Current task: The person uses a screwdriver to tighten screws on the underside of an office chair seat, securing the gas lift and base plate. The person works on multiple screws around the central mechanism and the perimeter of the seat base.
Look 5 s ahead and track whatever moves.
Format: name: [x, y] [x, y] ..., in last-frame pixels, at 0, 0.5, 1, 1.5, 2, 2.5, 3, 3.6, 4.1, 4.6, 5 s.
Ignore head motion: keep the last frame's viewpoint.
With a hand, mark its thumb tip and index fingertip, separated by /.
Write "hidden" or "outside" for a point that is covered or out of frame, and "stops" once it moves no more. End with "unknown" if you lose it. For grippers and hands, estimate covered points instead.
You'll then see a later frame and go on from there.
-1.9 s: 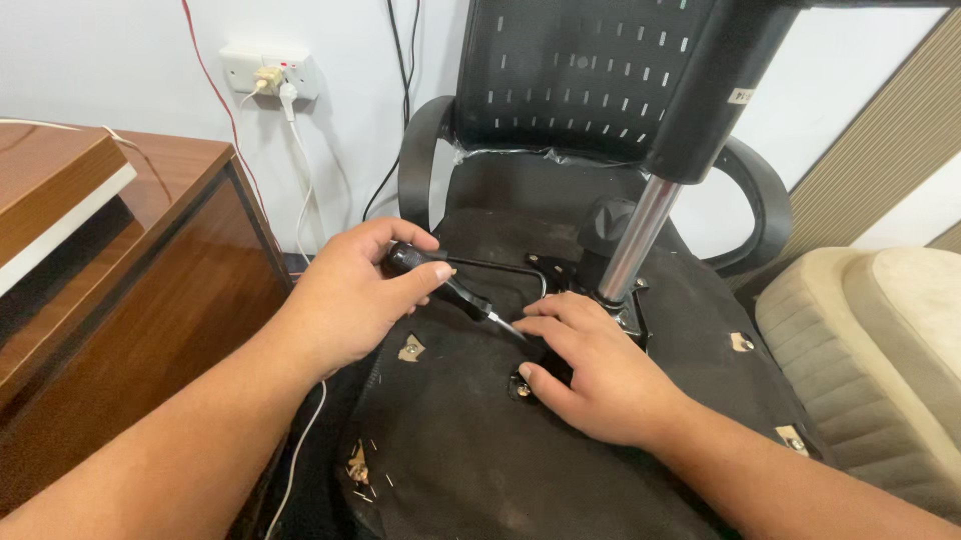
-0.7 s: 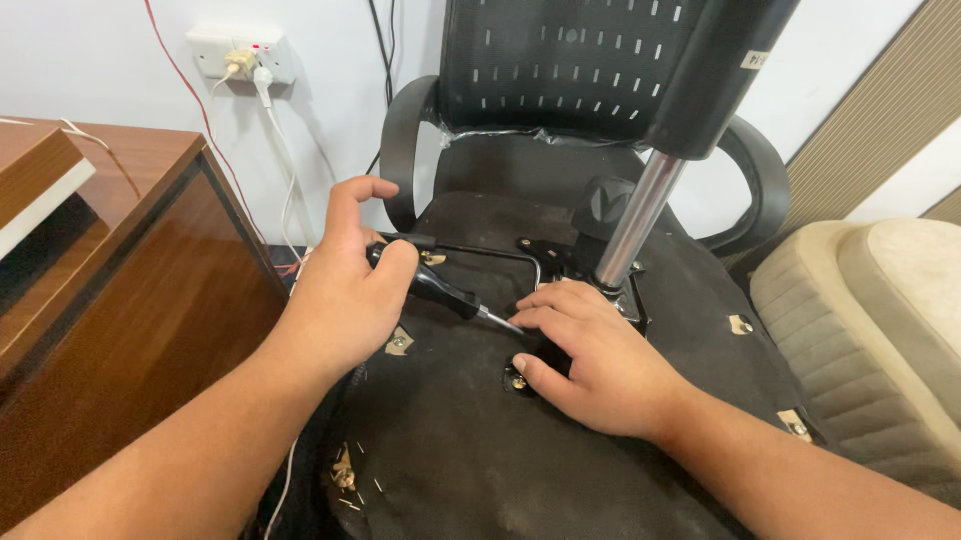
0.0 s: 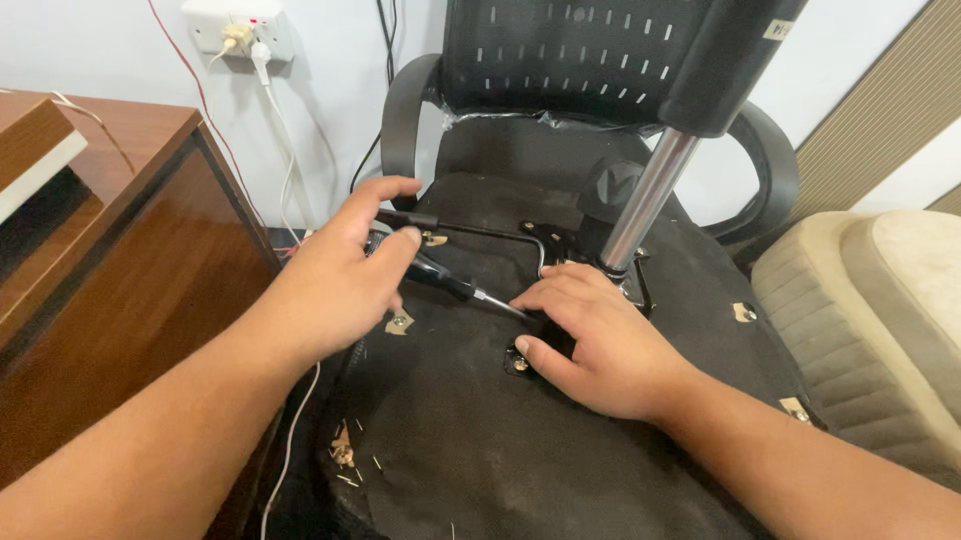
black-handled screwdriver: [447, 280] [444, 285] [446, 293] [445, 283] [441, 283] [450, 310] [447, 299] [450, 275] [451, 278] [460, 269] [454, 278]
left hand: [417, 238]/[413, 198] [410, 241]/[401, 208] [426, 256]/[418, 232] [423, 258]/[421, 239] [410, 262]/[417, 244] [435, 274]/[417, 279] [424, 259]/[426, 273] [425, 261]/[427, 234] [419, 270]/[431, 233] [433, 255]/[454, 224] [426, 254]/[451, 207]

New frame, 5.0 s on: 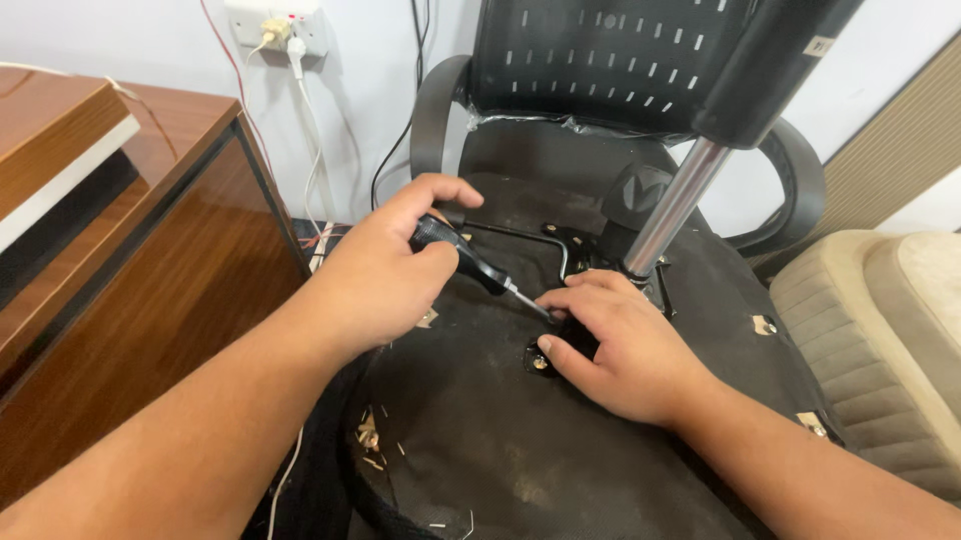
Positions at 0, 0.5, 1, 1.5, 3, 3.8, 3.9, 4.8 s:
left hand: [456, 245]/[480, 202] [441, 227]/[444, 199] [446, 210]/[452, 240] [450, 235]/[439, 229] [450, 224]/[453, 253] [443, 216]/[447, 231] [442, 218]/[441, 252] [452, 225]/[451, 242]

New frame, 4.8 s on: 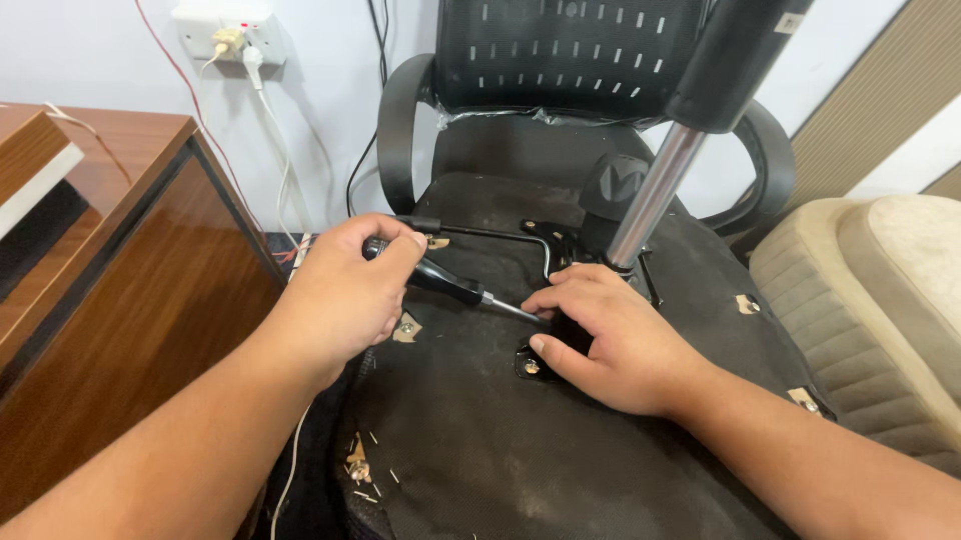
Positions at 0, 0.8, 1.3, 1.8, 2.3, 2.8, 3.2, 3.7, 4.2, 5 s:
black-handled screwdriver: [455, 287] [684, 228] [916, 145] [748, 192] [729, 194] [714, 202] stops
left hand: [427, 232]/[429, 248] [577, 364]/[577, 329] [581, 299]/[576, 288] [619, 189]/[632, 192] [593, 243]/[599, 235] [616, 235]/[608, 233] [609, 242]/[604, 237] [610, 236]/[611, 235] [608, 240]/[606, 234] [599, 239]/[599, 238]
right hand: [539, 347]/[531, 309] [682, 251]/[754, 141] [949, 90]/outside [802, 149]/[827, 126] [766, 177]/[787, 145] [751, 180]/[778, 156] [750, 181]/[762, 153] [763, 175]/[764, 156] [763, 183]/[761, 161] [766, 187]/[765, 155]

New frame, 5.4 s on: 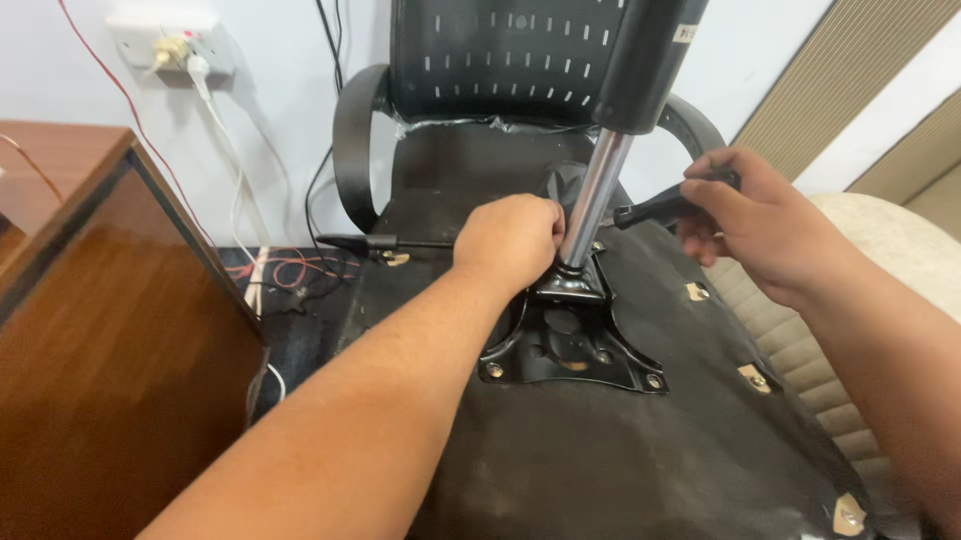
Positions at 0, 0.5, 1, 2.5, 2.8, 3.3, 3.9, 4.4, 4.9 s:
black-handled screwdriver: [644, 210] [644, 209] [644, 212] [642, 209] [643, 212] [642, 215] [640, 219] [627, 224] [626, 222]
right hand: [688, 180]/[683, 175] [696, 199]/[692, 177] [698, 178]/[690, 186] [687, 182]/[684, 172] [687, 193]/[680, 176] [688, 184]/[677, 187] [698, 208]/[688, 191] [666, 220]/[662, 196] [675, 200]/[666, 203]

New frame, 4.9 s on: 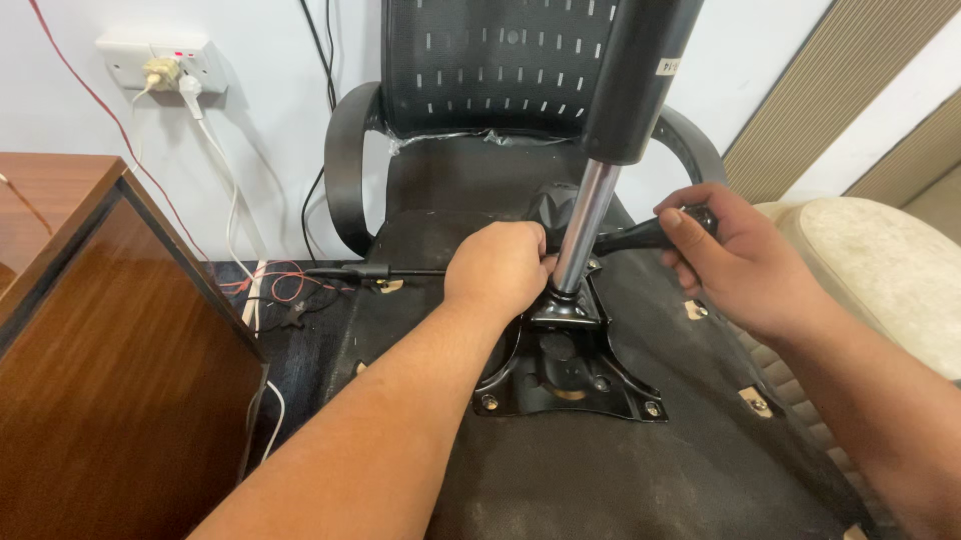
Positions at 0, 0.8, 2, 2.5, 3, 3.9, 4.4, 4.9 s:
black-handled screwdriver: [622, 239] [630, 188] [635, 190] [639, 185] stops
right hand: [669, 217]/[662, 218] [644, 166]/[645, 140] [658, 156]/[658, 158] [656, 168]/[662, 132] [641, 150]/[642, 148] [649, 168]/[640, 144] [641, 154]/[640, 146] [635, 149]/[640, 144]

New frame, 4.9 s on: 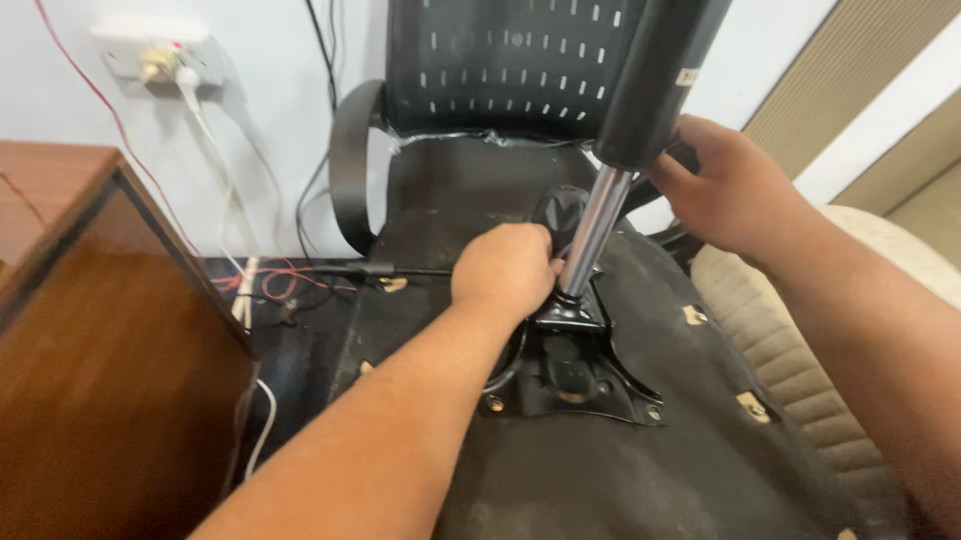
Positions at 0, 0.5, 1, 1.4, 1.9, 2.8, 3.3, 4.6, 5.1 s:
black-handled screwdriver: [643, 189] [642, 189] [640, 188] [643, 187] [643, 188] [648, 184] [653, 172] [646, 207] [646, 202]
right hand: [645, 157]/[649, 152] [646, 158]/[656, 142] [644, 165]/[637, 139] [655, 179]/[645, 151] [645, 155]/[651, 162] [647, 150]/[653, 122] [640, 155]/[636, 124] [672, 181]/[681, 162] [668, 162]/[668, 171]

